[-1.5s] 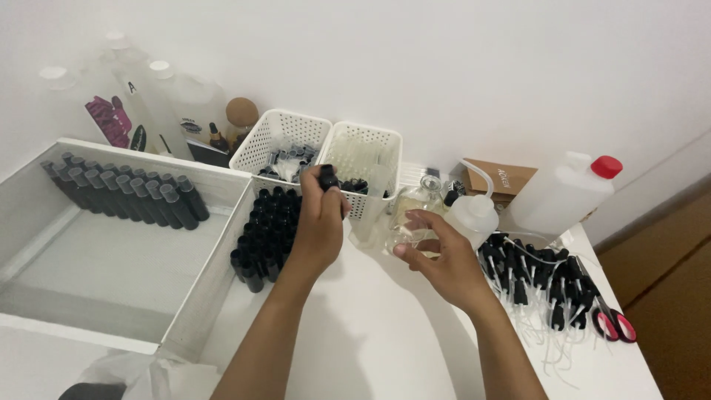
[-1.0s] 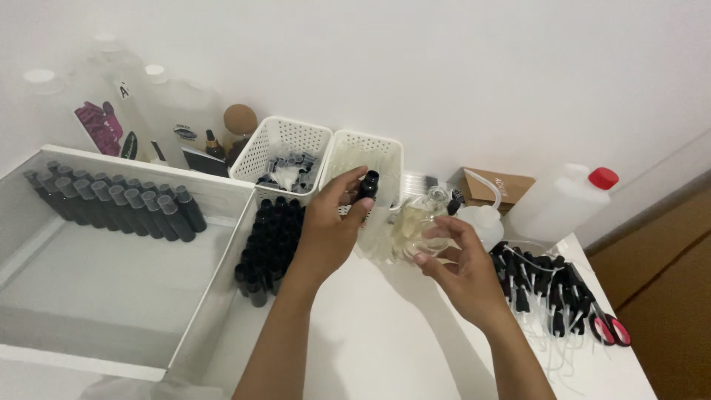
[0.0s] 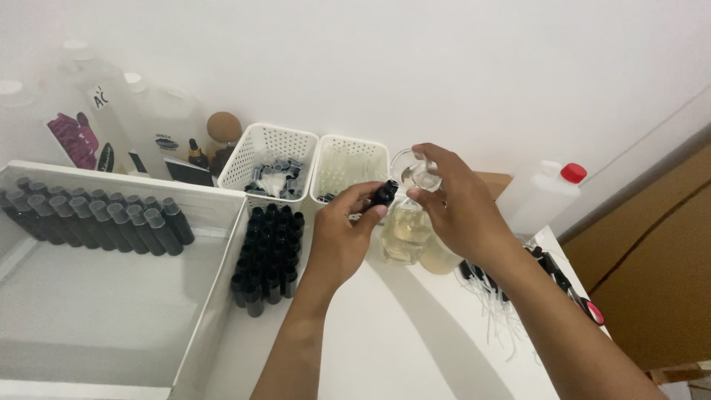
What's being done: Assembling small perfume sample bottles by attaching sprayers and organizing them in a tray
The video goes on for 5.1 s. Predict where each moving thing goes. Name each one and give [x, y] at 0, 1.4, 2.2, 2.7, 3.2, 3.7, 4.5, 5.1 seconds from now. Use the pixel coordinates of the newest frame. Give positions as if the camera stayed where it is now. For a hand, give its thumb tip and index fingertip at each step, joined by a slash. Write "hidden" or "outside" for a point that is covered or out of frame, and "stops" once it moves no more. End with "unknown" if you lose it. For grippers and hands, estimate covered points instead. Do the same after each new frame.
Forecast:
small clear beaker: [413, 173] [402, 172] [401, 171] [402, 170] [401, 169] [399, 168] stops
right hand: [413, 191]/[421, 150] [409, 187]/[403, 147] [411, 188]/[402, 149] [411, 186]/[403, 148] [411, 185]/[400, 148] [409, 184]/[398, 148] [408, 183]/[393, 148] [408, 182]/[391, 148]

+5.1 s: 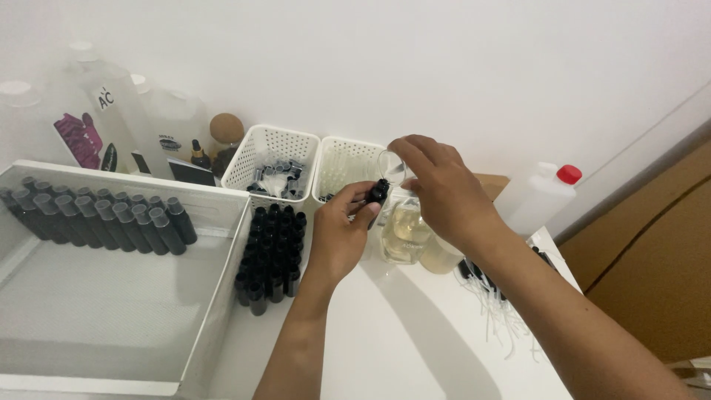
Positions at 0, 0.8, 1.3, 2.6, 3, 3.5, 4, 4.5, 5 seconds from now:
small black sample bottle: [375, 196] [373, 195] [373, 195] [356, 188] [354, 189] [358, 190] [355, 187] [353, 186] [361, 191]
small clear beaker: [396, 167] [391, 167] [390, 167] [459, 315] [453, 314] stops
black sprayer with dip tube: hidden hidden hidden hidden hidden hidden [517, 282] [572, 213] [478, 188]
left hand: [374, 204]/[374, 184] [373, 203]/[372, 182] [372, 203]/[373, 183] [358, 194]/[348, 172] [356, 193]/[347, 173] [361, 194]/[352, 174] [357, 192]/[348, 173] [356, 194]/[350, 172] [364, 201]/[361, 178]
right hand: [410, 182]/[393, 149] [414, 183]/[388, 148] [428, 187]/[378, 147] [455, 337]/[461, 303] [513, 287]/[517, 276] [504, 294]/[509, 275] [502, 299]/[509, 278] [558, 224]/[572, 205] [471, 196]/[488, 183]

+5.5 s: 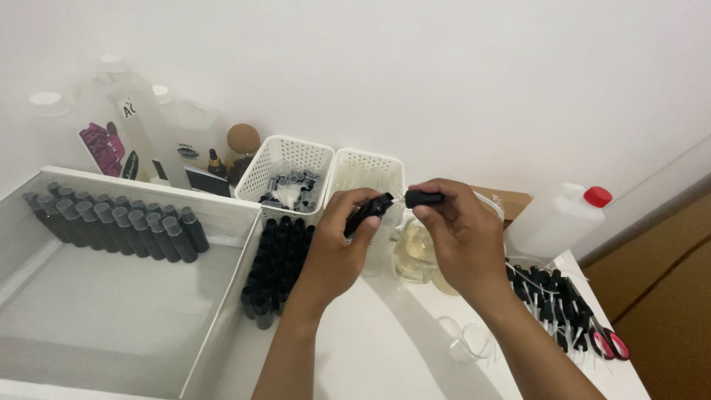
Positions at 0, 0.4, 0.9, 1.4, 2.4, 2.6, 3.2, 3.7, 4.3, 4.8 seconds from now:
small black sample bottle: [368, 213] [370, 219] [353, 218] [359, 217] [347, 223] [352, 224] [363, 228] [363, 205] [351, 203] [336, 204]
black sprayer with dip tube: [423, 199] [402, 200] [383, 193] [370, 184] [356, 181] [362, 177] [368, 180] [373, 174] [363, 174] [340, 170]
left hand: [377, 215]/[378, 194] [380, 223]/[382, 205] [377, 208]/[371, 200] [352, 198]/[365, 198] [340, 193]/[361, 204] [345, 193]/[370, 200] [351, 198]/[374, 212] [369, 202]/[374, 188] [358, 206]/[366, 209] [344, 197]/[343, 186]
right hand: [421, 207]/[427, 187] [397, 210]/[394, 195] [364, 186]/[389, 223] [358, 191]/[366, 186] [341, 198]/[342, 191] [351, 191]/[352, 180] [371, 192]/[345, 178] [368, 189]/[364, 176] [356, 175]/[340, 190] [355, 185]/[345, 165]

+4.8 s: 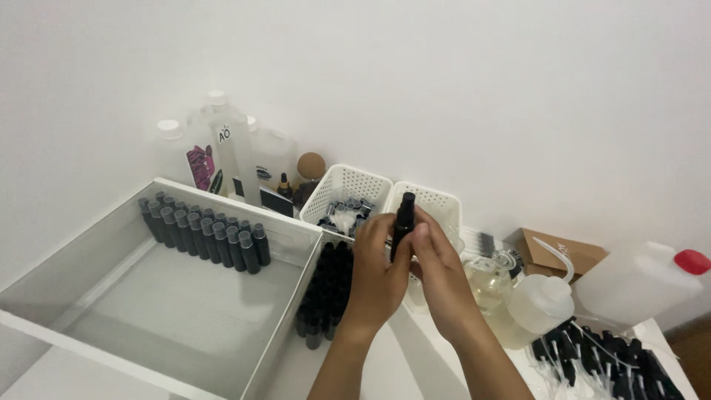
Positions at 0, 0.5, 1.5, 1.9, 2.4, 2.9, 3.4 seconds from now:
small black sample bottle: [400, 240] [419, 249] [423, 244] [421, 245] [423, 249] [426, 254] [439, 283]
black sprayer with dip tube: [407, 208] [416, 209] [424, 204] [422, 206] [417, 206] [413, 217] hidden
small clear sprayer cap: hidden hidden hidden hidden [388, 173] [429, 211] hidden
left hand: [409, 235]/[408, 224] [402, 230]/[390, 207] [338, 214]/[339, 208] [347, 214]/[347, 202] [393, 170]/[382, 167] [434, 201]/[422, 194] [464, 259]/[461, 244]
right hand: [422, 225]/[411, 203] [428, 243]/[419, 223] [430, 247]/[422, 223] [428, 247]/[421, 225] [430, 254]/[423, 227] [434, 253]/[425, 227] [465, 230]/[432, 262]

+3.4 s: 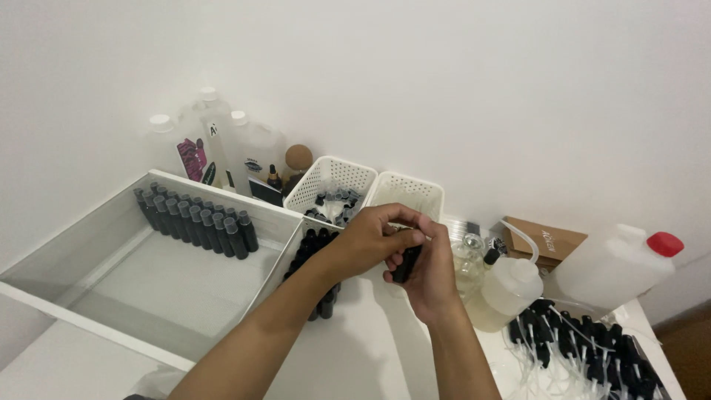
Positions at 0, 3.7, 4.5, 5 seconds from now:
small black sample bottle: [405, 264] [264, 242] stops
left hand: [425, 239]/[425, 226] [247, 226]/[247, 209] [340, 263]/[341, 246] [409, 293]/[401, 267]

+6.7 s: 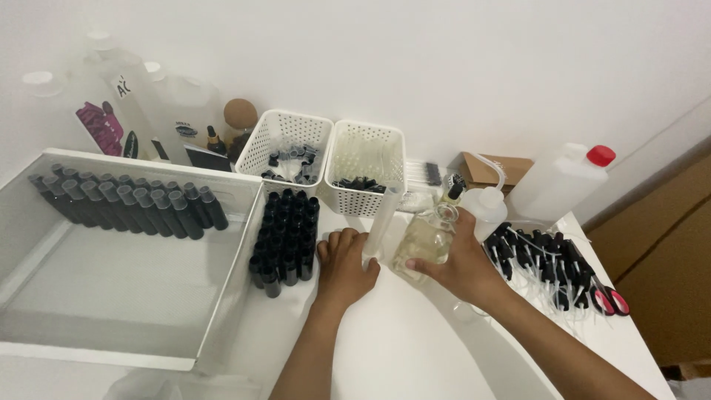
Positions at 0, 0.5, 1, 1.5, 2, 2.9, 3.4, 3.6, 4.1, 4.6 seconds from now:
glass bottle of yellowish perfume: [425, 244] [429, 238] [444, 236] [440, 236] [450, 232] [459, 229] [462, 227] stops
right hand: [410, 265]/[451, 211] [416, 246]/[463, 204] [425, 244]/[455, 182] [418, 244]/[427, 189] [427, 238]/[416, 184] [430, 232]/[420, 183] [432, 230]/[418, 178] [433, 230]/[420, 179] [436, 228]/[414, 178] [436, 228]/[414, 178]

